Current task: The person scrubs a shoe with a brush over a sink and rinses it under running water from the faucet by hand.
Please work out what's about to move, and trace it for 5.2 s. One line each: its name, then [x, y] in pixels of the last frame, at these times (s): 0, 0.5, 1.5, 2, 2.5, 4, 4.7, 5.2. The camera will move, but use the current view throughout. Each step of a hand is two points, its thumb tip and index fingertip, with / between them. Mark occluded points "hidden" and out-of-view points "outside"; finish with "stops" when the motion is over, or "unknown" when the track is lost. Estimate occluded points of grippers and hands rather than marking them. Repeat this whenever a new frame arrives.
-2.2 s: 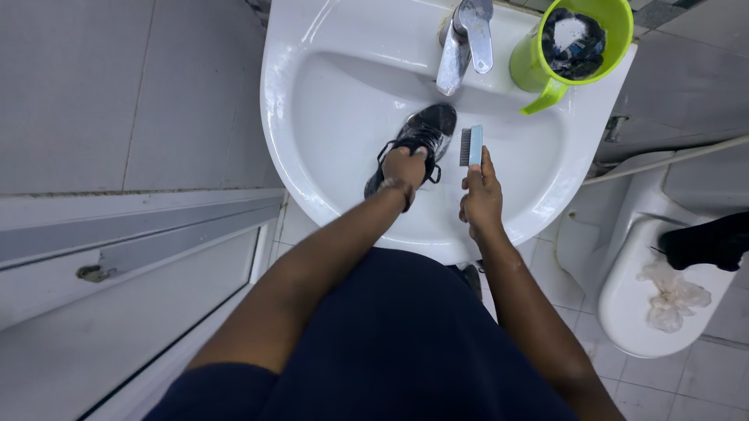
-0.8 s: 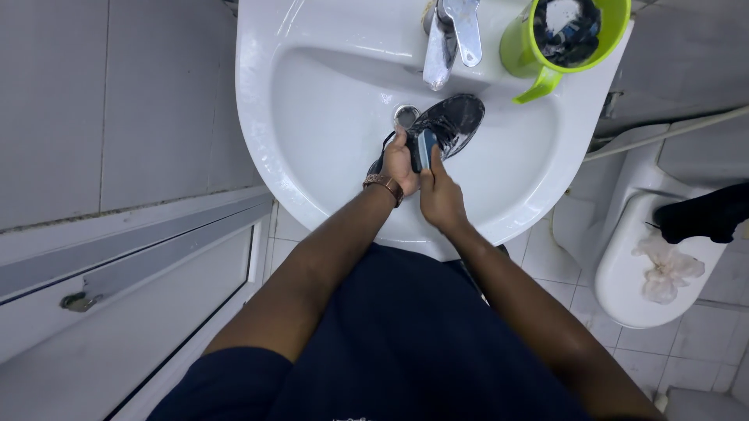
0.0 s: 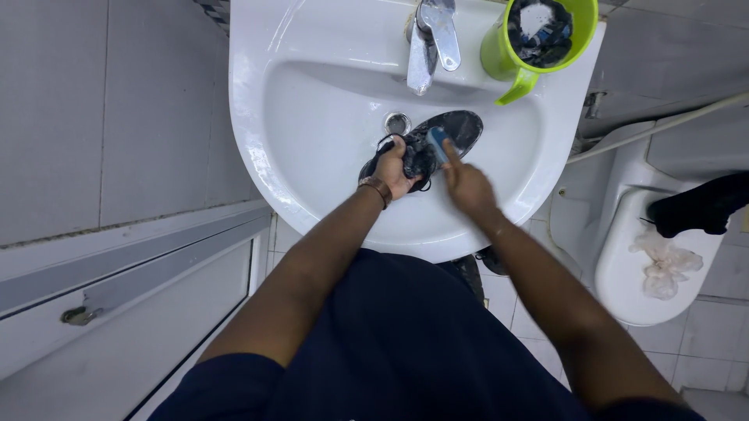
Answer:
black soapy sneaker: [424, 143] [418, 139] [374, 138] [354, 137] [366, 134] [335, 128] [324, 139] [315, 123]
blue scrub brush: [439, 145] [445, 132] [409, 161] [405, 158] [374, 174] [468, 94] [356, 143] [495, 137]
left hand: [397, 135]/[418, 138] [396, 133]/[416, 137] [345, 140]/[379, 139] [327, 152]/[365, 146] [312, 145]/[368, 144] [368, 188]/[370, 180] [379, 194]/[376, 196] [354, 179]/[357, 152]
right hand: [443, 167]/[447, 140] [453, 152]/[458, 129] [411, 159]/[427, 161] [409, 159]/[419, 160] [387, 175]/[413, 174] [453, 130]/[455, 126] [357, 173]/[362, 143] [445, 186]/[453, 169]

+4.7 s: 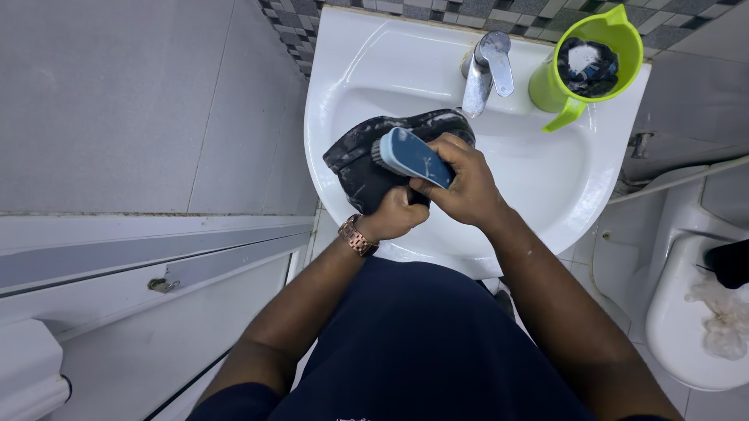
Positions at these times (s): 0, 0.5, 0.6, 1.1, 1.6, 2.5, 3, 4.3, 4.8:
black soapy sneaker: [377, 158] [372, 143] [368, 139] [369, 143] [402, 136] [369, 137] [390, 146] [371, 144] [375, 142]
blue scrub brush: [412, 158] [541, 160] [572, 189] [393, 145] [389, 164] [446, 161] [435, 163] [472, 138] [468, 138]
left hand: [423, 211]/[419, 213] [402, 195]/[407, 171] [392, 189]/[395, 160] [339, 164]/[382, 133] [351, 169]/[399, 148] [341, 168]/[389, 149] [350, 169]/[398, 149] [334, 168]/[370, 137] [343, 159]/[376, 133]
right hand: [410, 185]/[417, 158] [490, 202]/[499, 187] [522, 212]/[527, 201] [425, 161]/[425, 114] [411, 189]/[404, 148] [458, 180]/[460, 148] [449, 181]/[451, 144] [483, 158]/[489, 124] [476, 161]/[483, 126]

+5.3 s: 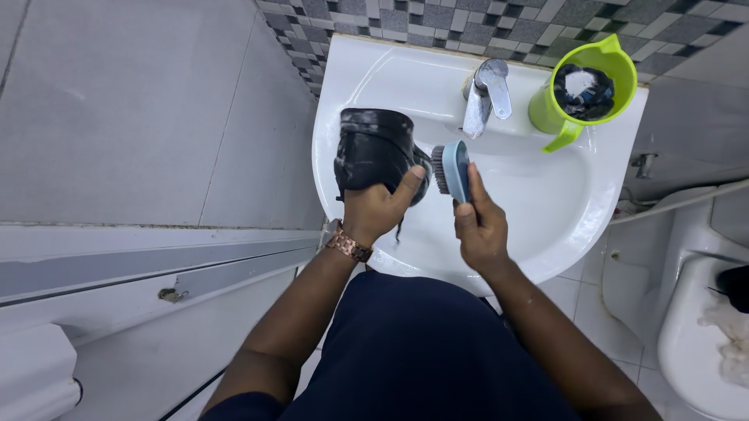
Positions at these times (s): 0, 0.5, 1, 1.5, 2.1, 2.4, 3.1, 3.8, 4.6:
black soapy sneaker: [378, 154] [371, 137] [398, 136] [412, 167] [416, 174] [406, 151] [401, 132] [375, 85] [401, 106]
blue scrub brush: [453, 171] [402, 143] [435, 166] [609, 86] [596, 81] [527, 79] [416, 120] [422, 123] [453, 97]
left hand: [418, 173]/[411, 174] [348, 157]/[376, 134] [344, 139]/[376, 138] [350, 140]/[375, 149] [351, 152]/[382, 163] [359, 141]/[385, 148] [375, 132]/[413, 122] [332, 104]/[364, 98] [346, 110]/[380, 93]
right hand: [460, 207]/[474, 165] [415, 183]/[427, 136] [443, 198]/[451, 159] [613, 107]/[629, 76] [601, 104]/[599, 91] [540, 116]/[550, 78] [423, 166]/[427, 123] [433, 168]/[441, 125] [455, 146]/[471, 98]

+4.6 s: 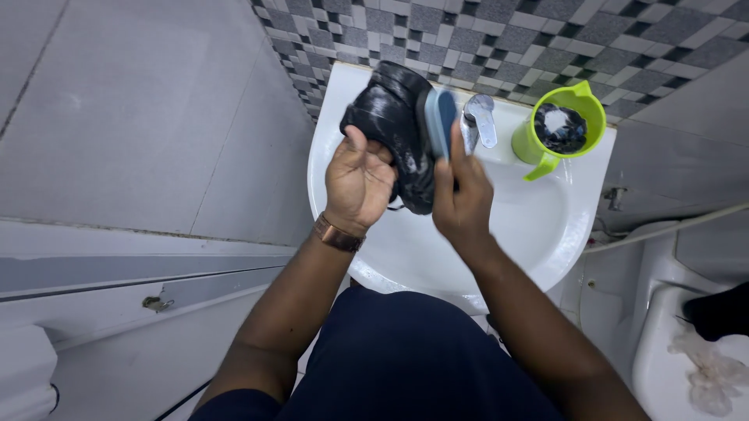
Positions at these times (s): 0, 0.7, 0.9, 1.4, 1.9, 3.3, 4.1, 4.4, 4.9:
black soapy sneaker: [396, 129] [409, 151] [388, 134] [373, 130] [367, 124] [386, 129] [394, 140] [375, 149] [376, 153]
blue scrub brush: [440, 123] [437, 88] [433, 162] [433, 162] [438, 151] [443, 145] [450, 146] [451, 146] [467, 127]
left hand: [347, 130]/[377, 117] [376, 137]/[393, 149] [338, 127]/[367, 125] [313, 116]/[330, 124] [306, 116]/[328, 109] [332, 135]/[361, 119] [409, 154]/[421, 167] [428, 164]/[416, 187] [449, 196]/[429, 200]
right hand: [442, 165]/[456, 124] [440, 138]/[453, 97] [430, 194]/[440, 160] [437, 189]/[442, 158] [445, 179]/[446, 147] [442, 171]/[451, 141] [447, 183]/[461, 141] [455, 185]/[468, 143] [472, 173]/[475, 126]

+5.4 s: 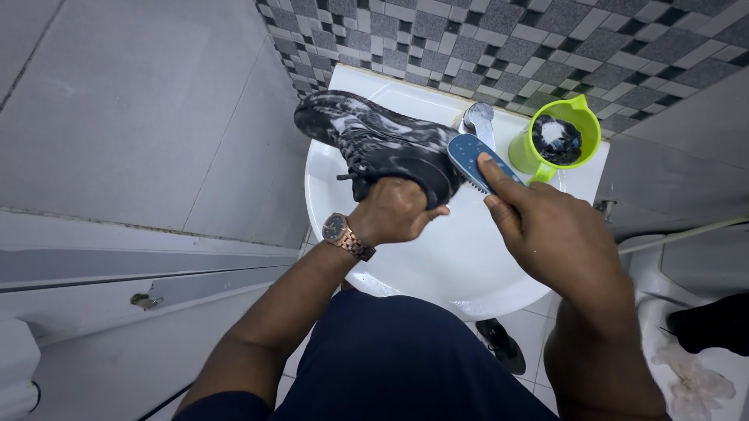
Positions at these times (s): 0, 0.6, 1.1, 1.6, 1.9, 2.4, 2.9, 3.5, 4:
black soapy sneaker: [384, 143] [386, 139] [392, 143] [393, 116] [402, 121] [416, 135] [430, 145] [421, 135] [411, 129]
blue scrub brush: [480, 163] [474, 152] [479, 141] [506, 135] [508, 142] [487, 178] [500, 163] [490, 131] [459, 167]
left hand: [449, 215]/[412, 215] [447, 215]/[413, 214] [454, 216]/[424, 213] [453, 190]/[436, 177] [455, 193]/[448, 178] [438, 188]/[441, 187] [405, 174]/[432, 175] [387, 154]/[420, 149] [359, 137]/[399, 124]
right hand: [485, 201]/[480, 154] [489, 190]/[485, 145] [478, 184]/[482, 136] [490, 183]/[520, 144] [488, 190]/[526, 155] [470, 204]/[509, 183] [470, 195]/[514, 175] [464, 181]/[497, 154] [449, 187]/[478, 163]

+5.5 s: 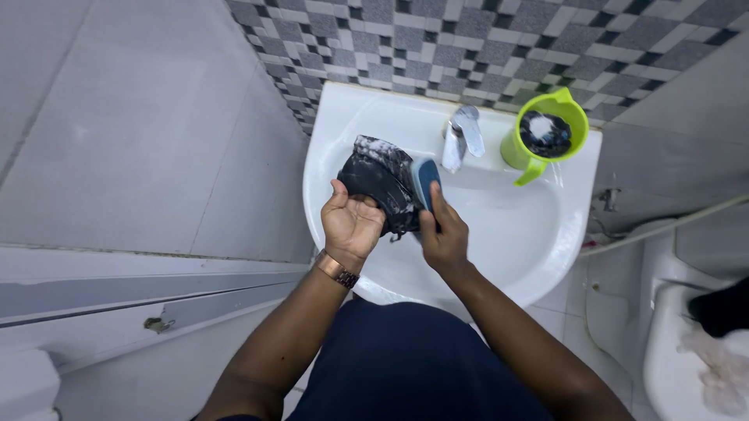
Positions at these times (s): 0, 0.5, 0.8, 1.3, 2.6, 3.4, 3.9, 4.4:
black soapy sneaker: [383, 184] [394, 186] [400, 211] [385, 198] [349, 161] [349, 149] [351, 147] [338, 146]
blue scrub brush: [426, 184] [427, 197] [473, 206] [427, 208] [373, 203] [379, 167] [373, 158] [367, 186]
left hand: [332, 177]/[359, 167] [345, 182]/[369, 177] [384, 196]/[402, 198] [422, 232]/[412, 224] [354, 180]/[373, 175] [357, 181]/[372, 164] [355, 178]/[374, 159] [334, 172]/[367, 159]
right hand: [421, 214]/[431, 184] [428, 226]/[437, 198] [462, 222]/[483, 194] [420, 228]/[429, 215] [383, 213]/[385, 182] [387, 186]/[393, 153] [383, 185]/[390, 149] [379, 208]/[384, 172]

